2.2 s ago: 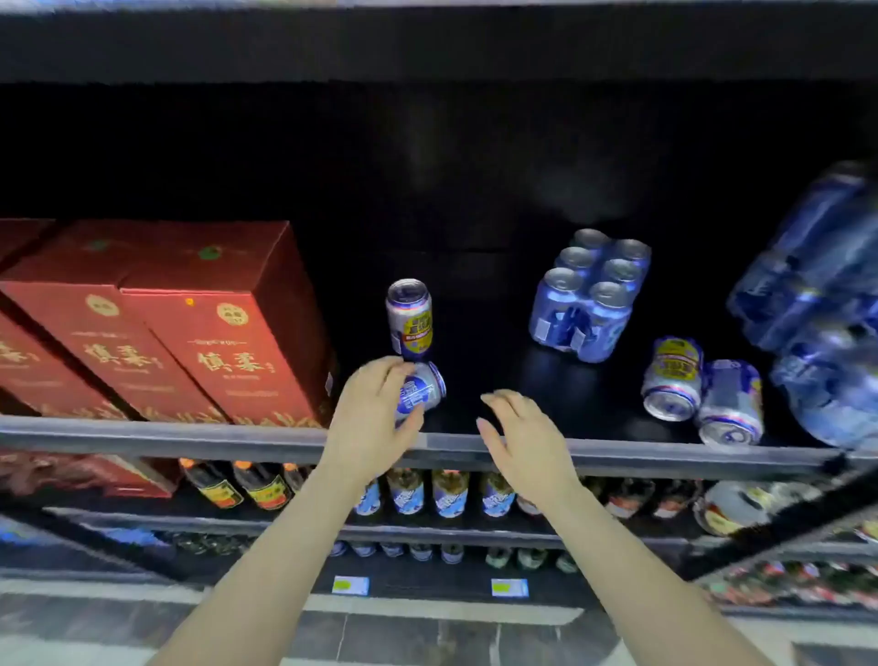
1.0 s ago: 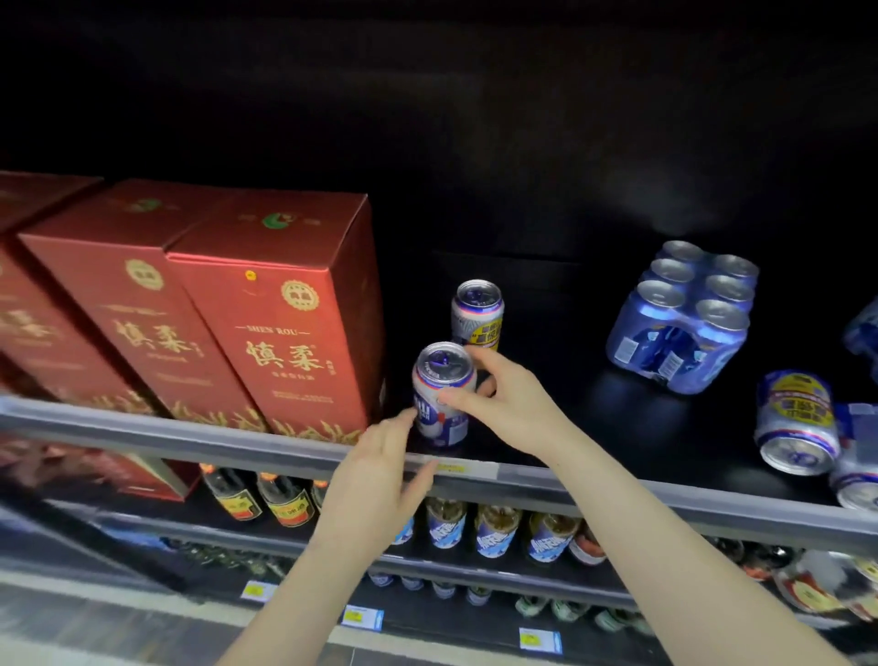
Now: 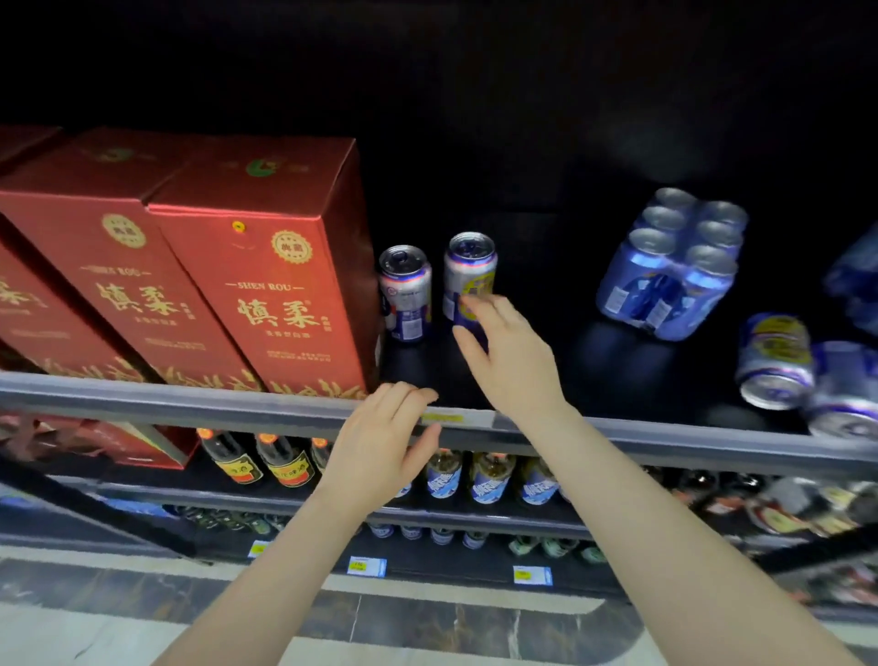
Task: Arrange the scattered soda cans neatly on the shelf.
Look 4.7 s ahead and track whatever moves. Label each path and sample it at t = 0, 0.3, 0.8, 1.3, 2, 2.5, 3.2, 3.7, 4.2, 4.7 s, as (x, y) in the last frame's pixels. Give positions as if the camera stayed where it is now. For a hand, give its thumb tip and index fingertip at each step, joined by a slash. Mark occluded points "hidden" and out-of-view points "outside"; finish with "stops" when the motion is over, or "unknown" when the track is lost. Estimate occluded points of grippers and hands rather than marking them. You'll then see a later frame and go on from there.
silver and blue can with yellow label: (775, 361) (775, 361) (772, 351) (752, 346) (618, 342) (434, 329) (413, 336) stops
silver and blue can with yellow label: (845, 393) (845, 393) (845, 393) (863, 391) (854, 390) (854, 390) (854, 390) (854, 390) (867, 382) (845, 380)
left hand: (437, 423)/(434, 398) (594, 422)/(583, 391) (833, 382)/(797, 327) (808, 368)/(761, 322) (511, 382)/(489, 375) (397, 423)/(396, 405) (500, 425)/(498, 388) (845, 423)/(844, 367) outside/(875, 360) outside/(861, 338)
right hand: (457, 326)/(465, 290) (667, 401)/(670, 368) outside outside (608, 379)/(634, 332) (413, 364)/(438, 318) (549, 373)/(548, 333) outside outside (820, 422)/(855, 359)

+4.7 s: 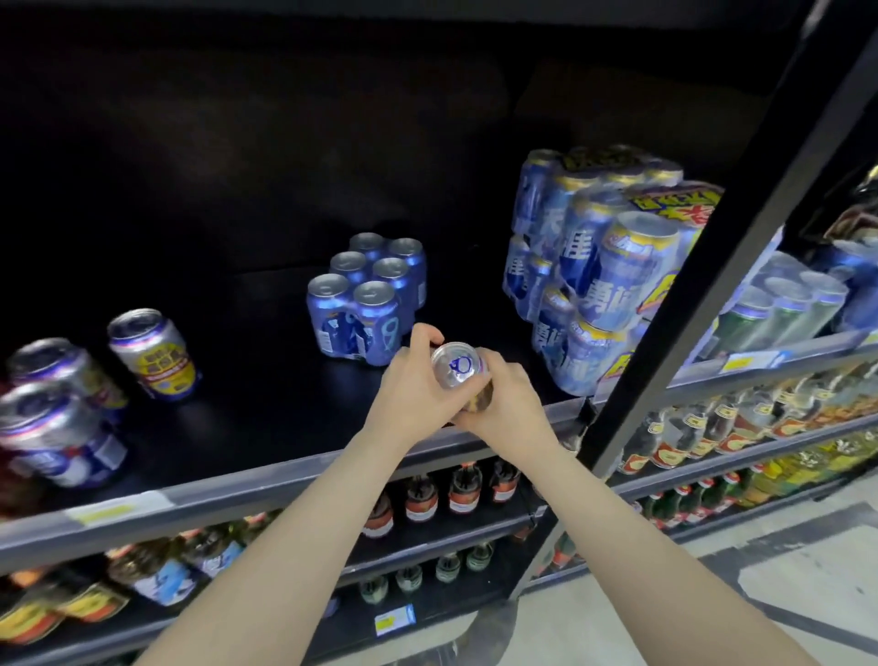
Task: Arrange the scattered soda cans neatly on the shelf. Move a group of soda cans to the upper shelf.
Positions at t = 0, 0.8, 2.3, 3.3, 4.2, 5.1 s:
silver and blue can with yellow label: (461, 373) (162, 410) (134, 421) stops
blue six-pack of cans: (366, 297) (366, 297) (366, 297) (362, 324) (348, 369) hidden
left hand: (487, 371)/(446, 340) (60, 478)/(52, 462) (223, 371)/(217, 341) (357, 364)/(355, 310) (333, 397)/(250, 326) unknown
right hand: (446, 414)/(465, 354) (122, 451)/(159, 388) (325, 368)/(334, 337) (456, 379)/(462, 339) (393, 358)/(411, 311) unknown

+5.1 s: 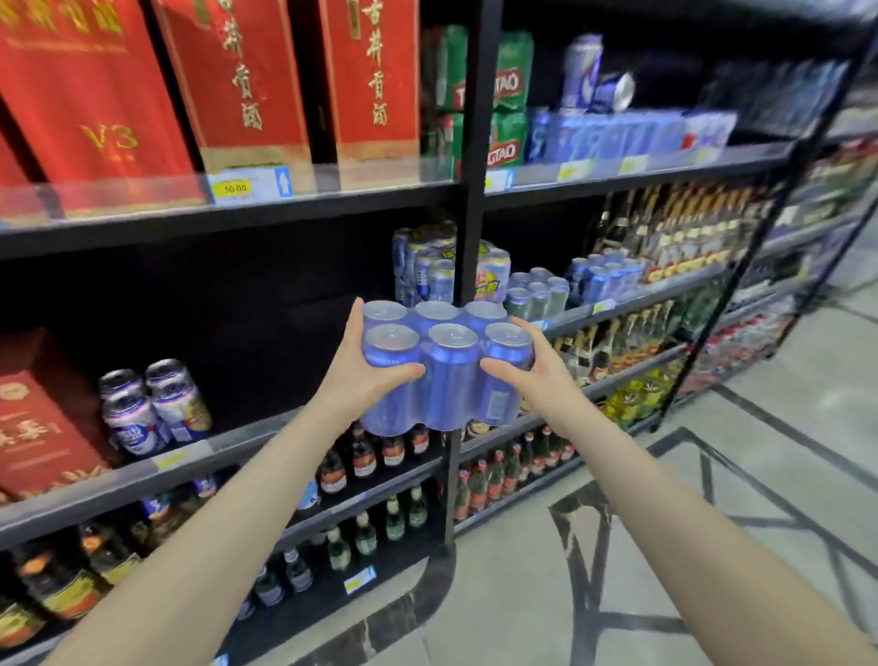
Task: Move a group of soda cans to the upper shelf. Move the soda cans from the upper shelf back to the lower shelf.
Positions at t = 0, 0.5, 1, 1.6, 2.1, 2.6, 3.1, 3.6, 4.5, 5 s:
blue six-pack of cans: (444, 363) (715, 324) (790, 246) (737, 111) (653, 84) stops
silver and blue can with yellow label: (613, 92) (613, 92) (613, 92) (613, 92) (613, 92) (613, 92) (613, 92) (613, 92) (607, 88) (639, 78)
left hand: (414, 371)/(394, 312) (706, 320)/(627, 259) (781, 239)/(753, 199) (747, 98)/(699, 61) (664, 61)/(627, 37) (660, 65)/(656, 42) (654, 85)/(652, 52) (670, 118)/(648, 111) (602, 89)/(573, 49) (614, 83)/(580, 43)
right hand: (483, 360)/(504, 317) (784, 314)/(777, 277) (846, 230)/(851, 206) (785, 91)/(793, 71) (699, 58)/(697, 43) (684, 81)/(700, 39) (691, 81)/(706, 41) (704, 108)/(701, 75) (611, 101)/(617, 74) (643, 97)/(654, 71)

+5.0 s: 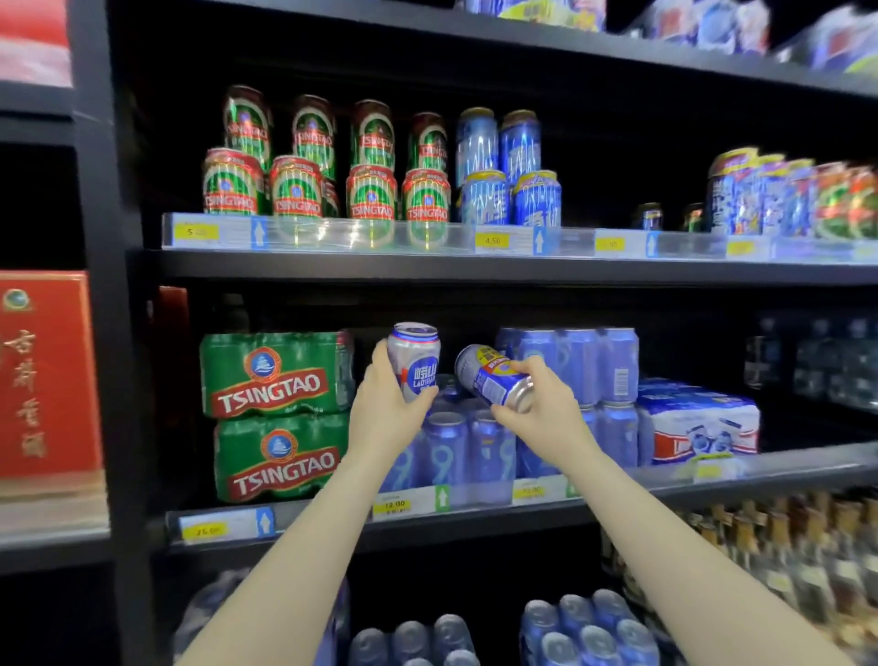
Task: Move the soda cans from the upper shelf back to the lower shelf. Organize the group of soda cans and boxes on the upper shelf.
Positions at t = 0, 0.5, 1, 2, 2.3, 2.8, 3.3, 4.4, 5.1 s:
silver and blue Laoshan can: (413, 361) (221, 490) outside outside outside outside outside stops
silver and blue can with yellow label: (494, 378) (326, 466) outside outside outside outside outside outside outside
left hand: (437, 388)/(389, 341) (245, 545)/(183, 482) outside outside outside outside outside outside outside
right hand: (493, 407)/(511, 371) (330, 513)/(352, 458) outside outside outside outside outside outside outside

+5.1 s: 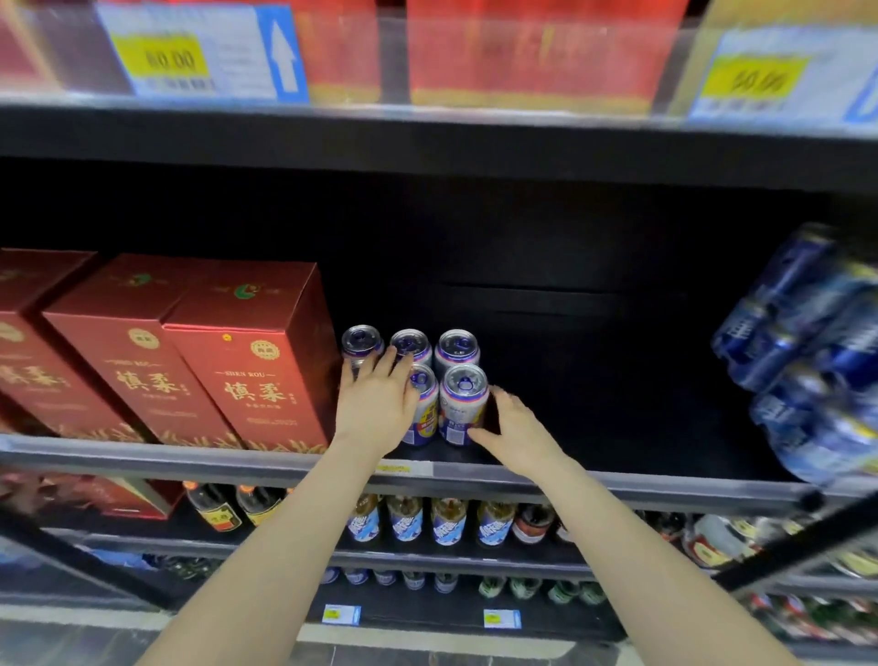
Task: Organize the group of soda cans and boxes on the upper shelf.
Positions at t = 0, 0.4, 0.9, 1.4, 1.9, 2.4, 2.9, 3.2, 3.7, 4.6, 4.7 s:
silver and blue can with yellow label: (464, 404) (512, 435) (615, 501) hidden hidden hidden hidden hidden hidden hidden hidden
left hand: (410, 382)/(404, 361) (505, 393)/(482, 366) outside outside outside outside outside outside outside outside outside
right hand: (468, 428)/(488, 381) (588, 415)/(591, 374) outside outside outside outside outside outside outside outside outside

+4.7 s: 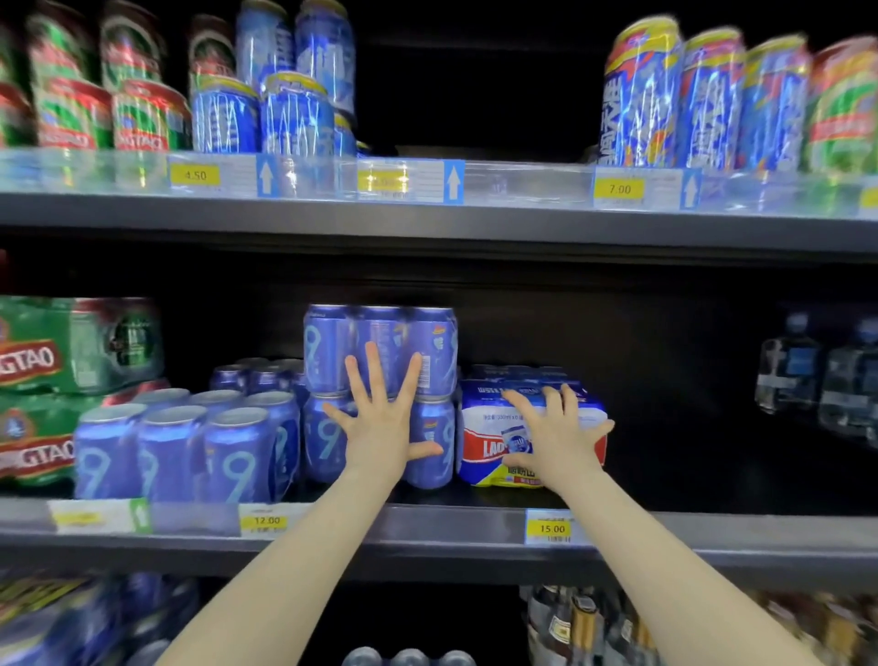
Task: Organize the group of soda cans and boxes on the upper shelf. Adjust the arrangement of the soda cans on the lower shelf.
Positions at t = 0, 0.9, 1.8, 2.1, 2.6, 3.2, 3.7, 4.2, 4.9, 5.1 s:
blue, white and red drink multipack: (532, 434) (555, 436) (555, 436) (555, 436) (555, 436) (555, 436) (555, 436) (555, 436) hidden hidden
blue six-pack of cans: (181, 450) (189, 455) (241, 430) (221, 429) (226, 428) (226, 428) (226, 428) (226, 428) (226, 428) hidden
green Tsingtao multipack: (41, 441) (41, 441) (41, 441) (41, 441) (47, 437) (81, 431) (69, 428) (38, 432) stops
green Tsingtao multipack: (71, 345) (71, 345) (71, 345) (71, 345) (47, 344) (72, 340) (44, 339) (28, 341) stops
left hand: (444, 443)/(410, 352) (131, 479)/(145, 415) (184, 462)/(211, 394) (148, 433)/(157, 372) (1, 407)/outside (38, 400)/(2, 364) (51, 405)/outside outside outside outside
right hand: (501, 456)/(509, 384) (191, 483)/(199, 401) (267, 439)/(253, 387) (217, 432)/(237, 384) (62, 376)/(134, 346) (103, 394)/(159, 359) (98, 397)/(143, 367) outside/(63, 446) outside outside

